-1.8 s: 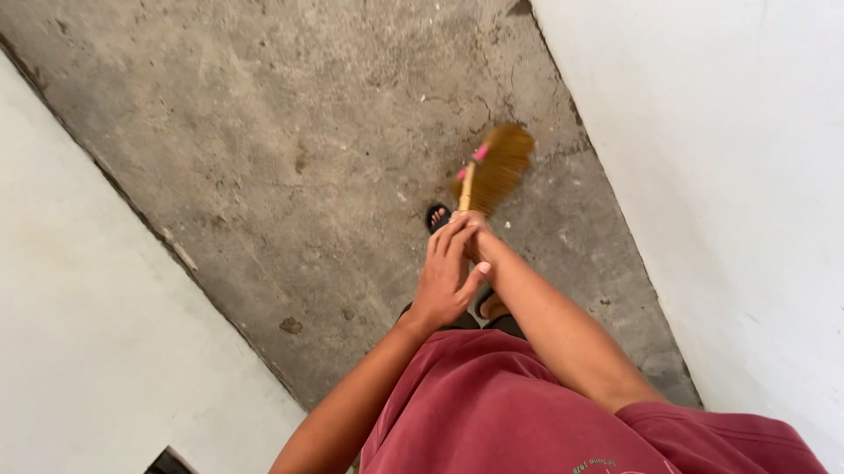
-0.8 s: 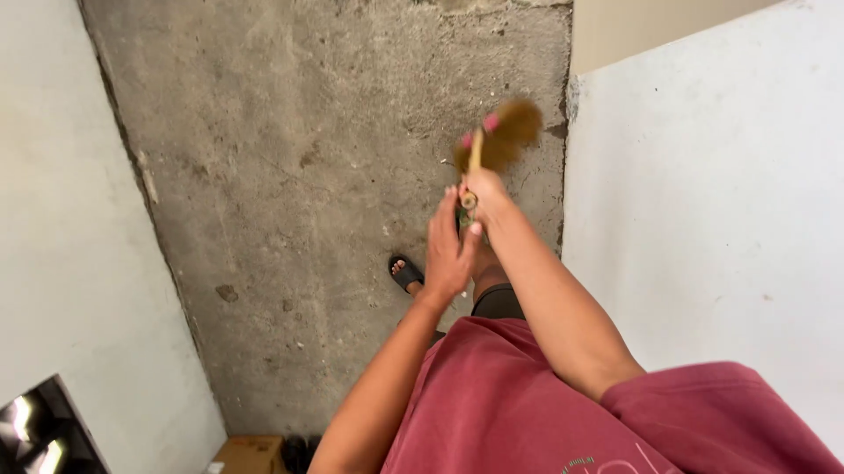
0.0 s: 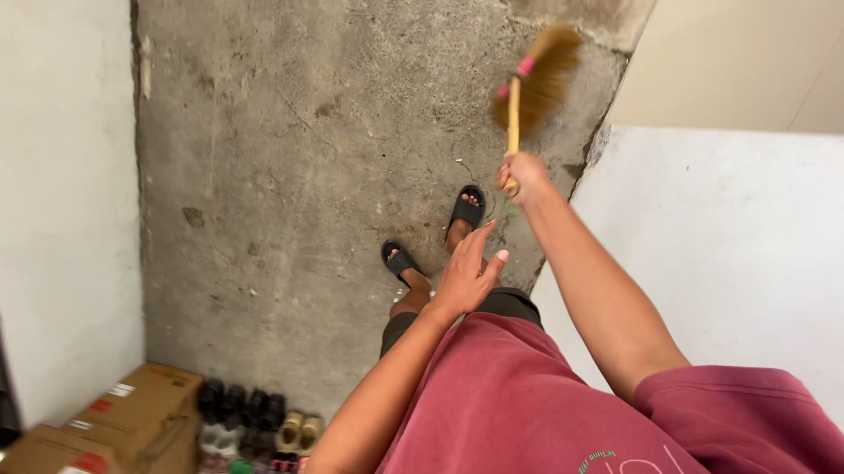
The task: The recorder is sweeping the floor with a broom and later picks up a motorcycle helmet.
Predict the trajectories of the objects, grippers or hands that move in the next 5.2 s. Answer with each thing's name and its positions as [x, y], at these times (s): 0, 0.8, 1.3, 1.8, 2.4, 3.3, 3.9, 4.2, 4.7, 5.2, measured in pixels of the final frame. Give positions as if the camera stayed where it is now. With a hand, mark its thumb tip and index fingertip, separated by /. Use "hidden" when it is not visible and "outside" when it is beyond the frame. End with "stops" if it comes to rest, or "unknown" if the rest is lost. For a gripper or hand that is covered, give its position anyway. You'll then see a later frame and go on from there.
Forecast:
straw broom with bamboo handle: [514, 105] [364, 211] [341, 381] [364, 91] [281, 234] outside outside outside outside outside
left hand: [503, 254]/[491, 221] [393, 360]/[376, 329] [379, 390]/[373, 362] [405, 225]/[410, 221] [321, 207]/[348, 212] [132, 69]/[145, 74] outside outside outside outside
right hand: [506, 154]/[504, 160] [413, 251]/[414, 250] [402, 335]/[403, 325] [441, 101]/[439, 87] [353, 222]/[353, 219] [200, 60]/[205, 58] outside outside outside outside

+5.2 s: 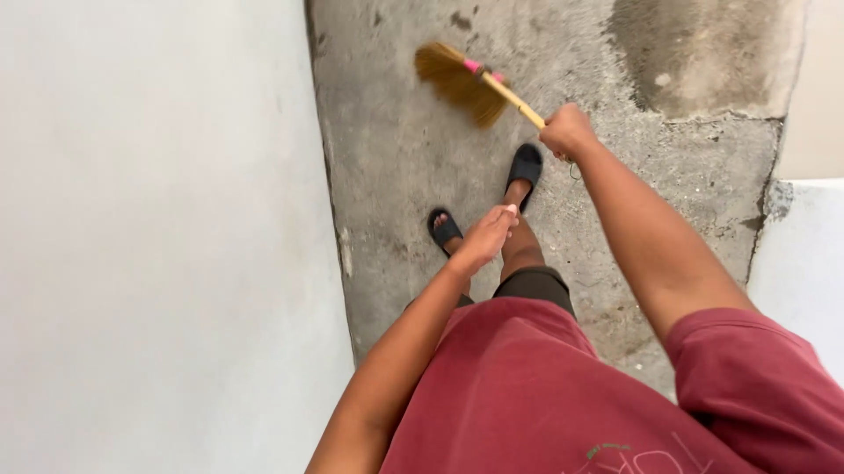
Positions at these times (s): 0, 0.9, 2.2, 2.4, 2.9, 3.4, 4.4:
straw broom with bamboo handle: [498, 87] [653, 169] outside outside outside outside outside
left hand: [511, 210]/[514, 212] [719, 160]/[698, 151] outside outside outside outside outside
right hand: [537, 139]/[535, 137] [635, 171]/[629, 179] outside outside outside outside outside

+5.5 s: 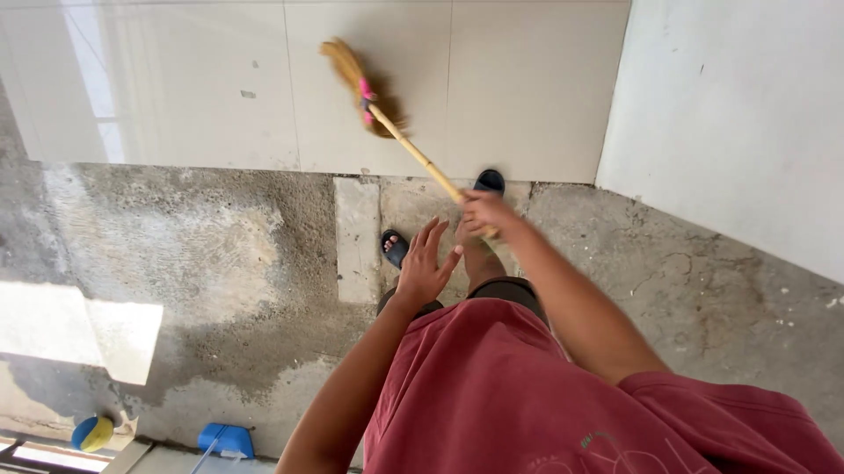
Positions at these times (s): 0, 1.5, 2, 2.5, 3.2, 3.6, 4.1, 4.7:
straw broom with bamboo handle: [398, 134] [565, 66] outside [425, 3] [271, 143] [425, 143] [341, 192] [336, 148]
left hand: [460, 249]/[445, 221] [429, 129]/[425, 114] [367, 54]/[370, 68] [368, 96]/[377, 103] [300, 227]/[310, 215] [379, 217]/[392, 201] [330, 260]/[339, 247] [289, 234]/[308, 219]
right hand: [460, 203]/[454, 195] [542, 108]/[537, 113] [391, 79]/[408, 55] [531, 95]/[528, 70] [331, 190]/[331, 183] [478, 246]/[486, 228] [370, 228]/[368, 234] [409, 211]/[416, 211]

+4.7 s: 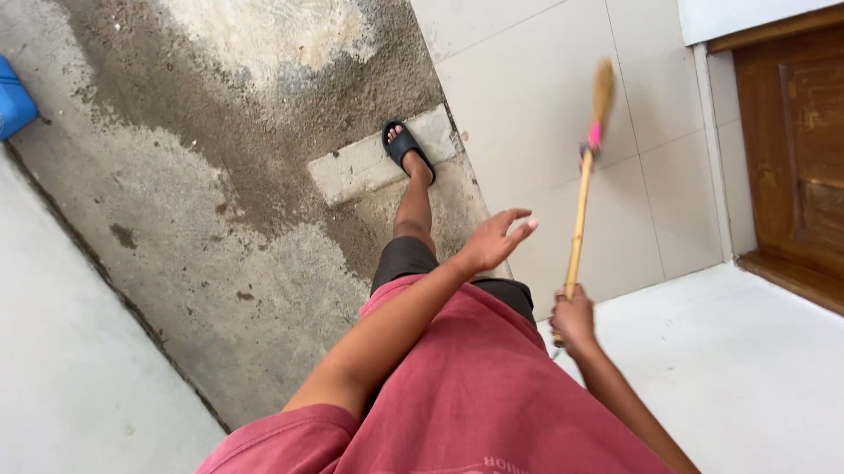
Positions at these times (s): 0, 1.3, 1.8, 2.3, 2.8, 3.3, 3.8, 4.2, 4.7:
straw broom with bamboo handle: [583, 198] [596, 6] outside outside outside outside outside outside outside
left hand: [533, 226]/[527, 215] outside outside outside outside outside outside outside outside
right hand: [559, 293]/[558, 295] [573, 53]/[578, 53] outside [609, 13]/[611, 16] outside [526, 52]/[523, 60] outside outside outside

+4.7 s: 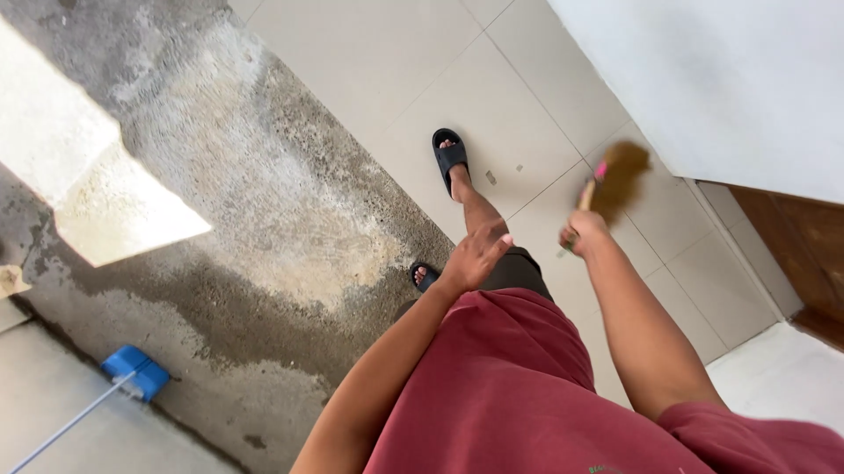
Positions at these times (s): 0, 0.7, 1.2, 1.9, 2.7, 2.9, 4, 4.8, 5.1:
straw broom with bamboo handle: [591, 187] outside outside outside [282, 58] [393, 85] [424, 352] [432, 422] [401, 462]
left hand: [511, 237]/[506, 216] outside [348, 16]/[356, 19] [303, 44]/[318, 50] [337, 180]/[351, 176] [359, 243]/[373, 233] [477, 412]/[465, 387] outside/[473, 467] outside
right hand: [571, 221]/[574, 216] [363, 33]/[365, 45] outside outside [408, 85]/[400, 66] [453, 161]/[459, 160] [470, 347]/[477, 349] [469, 419]/[470, 422] [477, 447]/[479, 446]

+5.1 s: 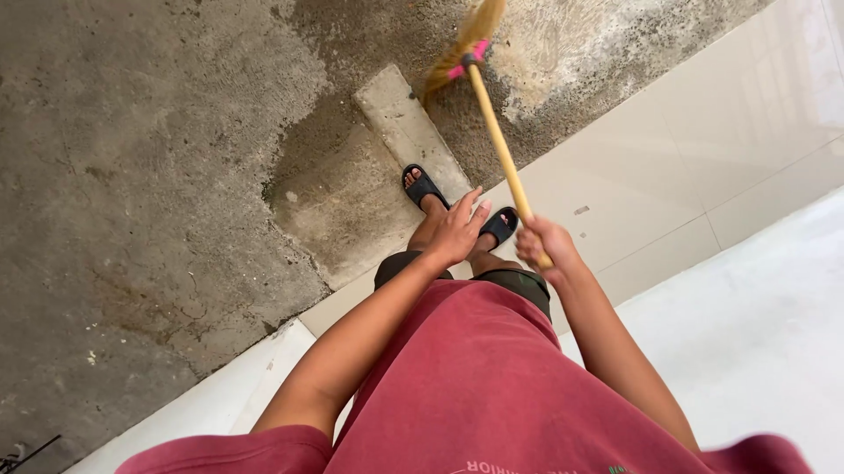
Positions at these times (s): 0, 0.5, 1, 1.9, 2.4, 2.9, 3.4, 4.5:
straw broom with bamboo handle: [485, 108] [478, 159] [517, 139] [527, 152] [390, 109] [493, 151] [456, 81] [777, 36]
left hand: [486, 205]/[477, 187] [484, 212]/[476, 193] [492, 207]/[485, 192] [494, 206]/[489, 194] [415, 186]/[408, 165] [464, 206]/[463, 196] [474, 192]/[471, 179] [695, 137]/[669, 130]
right hand: [527, 219]/[522, 219] [477, 201]/[471, 205] [514, 262]/[511, 250] [500, 245]/[501, 241] [429, 169]/[431, 173] [493, 250]/[507, 236] [498, 204]/[505, 186] [790, 189]/[780, 176]

